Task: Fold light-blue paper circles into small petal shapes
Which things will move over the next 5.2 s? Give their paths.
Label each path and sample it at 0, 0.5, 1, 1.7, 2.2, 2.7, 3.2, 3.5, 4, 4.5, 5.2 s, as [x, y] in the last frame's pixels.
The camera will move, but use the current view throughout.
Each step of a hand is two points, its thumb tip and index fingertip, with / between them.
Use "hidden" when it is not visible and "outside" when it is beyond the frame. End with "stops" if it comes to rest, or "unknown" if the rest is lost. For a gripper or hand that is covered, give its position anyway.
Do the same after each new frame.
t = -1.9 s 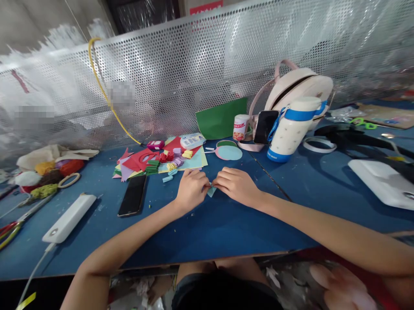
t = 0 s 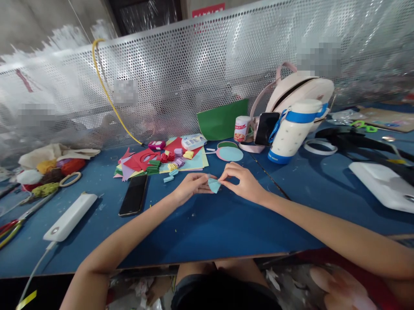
left hand: [211, 175]/[216, 180] [219, 189]/[214, 186] [214, 184]/[210, 185] [214, 185]/[209, 185] [215, 186]/[210, 185] [218, 190]/[215, 189] [222, 190]/[216, 190] [221, 189]/[218, 189] [218, 185]/[220, 187] [215, 184]/[219, 178] [213, 186]/[219, 176]

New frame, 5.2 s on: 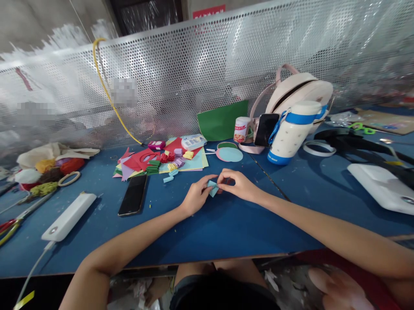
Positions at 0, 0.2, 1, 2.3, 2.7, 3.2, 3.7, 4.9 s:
folded light-blue paper piece: [213, 189] [213, 188] [213, 187] [209, 178] [204, 173] [195, 166] [205, 176] [210, 186]
thin toothpick-like stick: hidden hidden hidden [211, 189] [212, 183] [214, 173] [218, 180] [217, 183]
left hand: [213, 187]/[218, 176] [214, 187]/[218, 178] [214, 185]/[209, 190] [213, 178]/[208, 182] [207, 172]/[202, 177] [199, 166]/[194, 171] [209, 176]/[204, 177] [218, 185]/[215, 185]
right hand: [216, 184]/[219, 188] [218, 184]/[220, 188] [219, 176]/[219, 180] [211, 195]/[209, 200] [212, 189]/[214, 195] [217, 180]/[214, 184] [217, 180]/[214, 182] [218, 181]/[211, 180]

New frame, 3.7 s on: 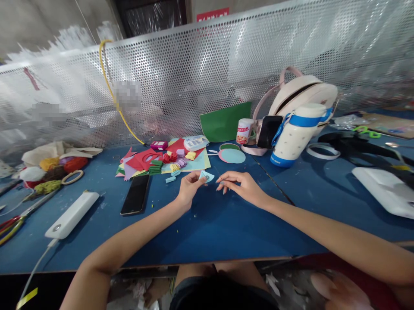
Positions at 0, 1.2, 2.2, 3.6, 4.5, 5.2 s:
folded light-blue paper piece: [207, 177] [213, 187] [217, 195] [217, 195] [218, 199] [217, 200]
left hand: [211, 177]/[206, 178] [220, 186]/[217, 186] [219, 187]/[218, 185] [216, 184]/[215, 191] [217, 190]/[215, 192] [211, 192]/[212, 194]
right hand: [220, 181]/[216, 184] [221, 183]/[213, 181] [219, 185]/[219, 190] [219, 183]/[218, 188] [218, 185]/[218, 189] [217, 188]/[219, 192]

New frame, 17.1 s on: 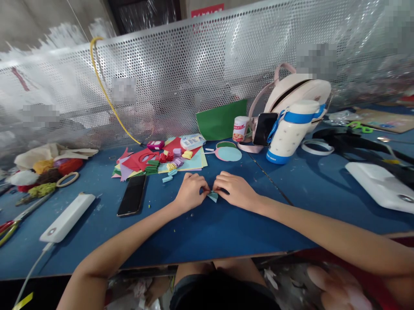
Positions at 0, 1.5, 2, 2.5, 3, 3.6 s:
folded light-blue paper piece: [213, 196] [196, 177] [210, 179] [211, 182] [211, 178] [209, 178]
left hand: [206, 191]/[208, 194] [201, 172]/[200, 174] [210, 181]/[210, 189] [211, 182]/[210, 184] [206, 179]/[203, 179] [210, 182]/[207, 177]
right hand: [217, 188]/[218, 194] [221, 169]/[221, 172] [218, 179]/[217, 182] [216, 183]/[216, 185] [217, 179]/[217, 182] [216, 185]/[214, 189]

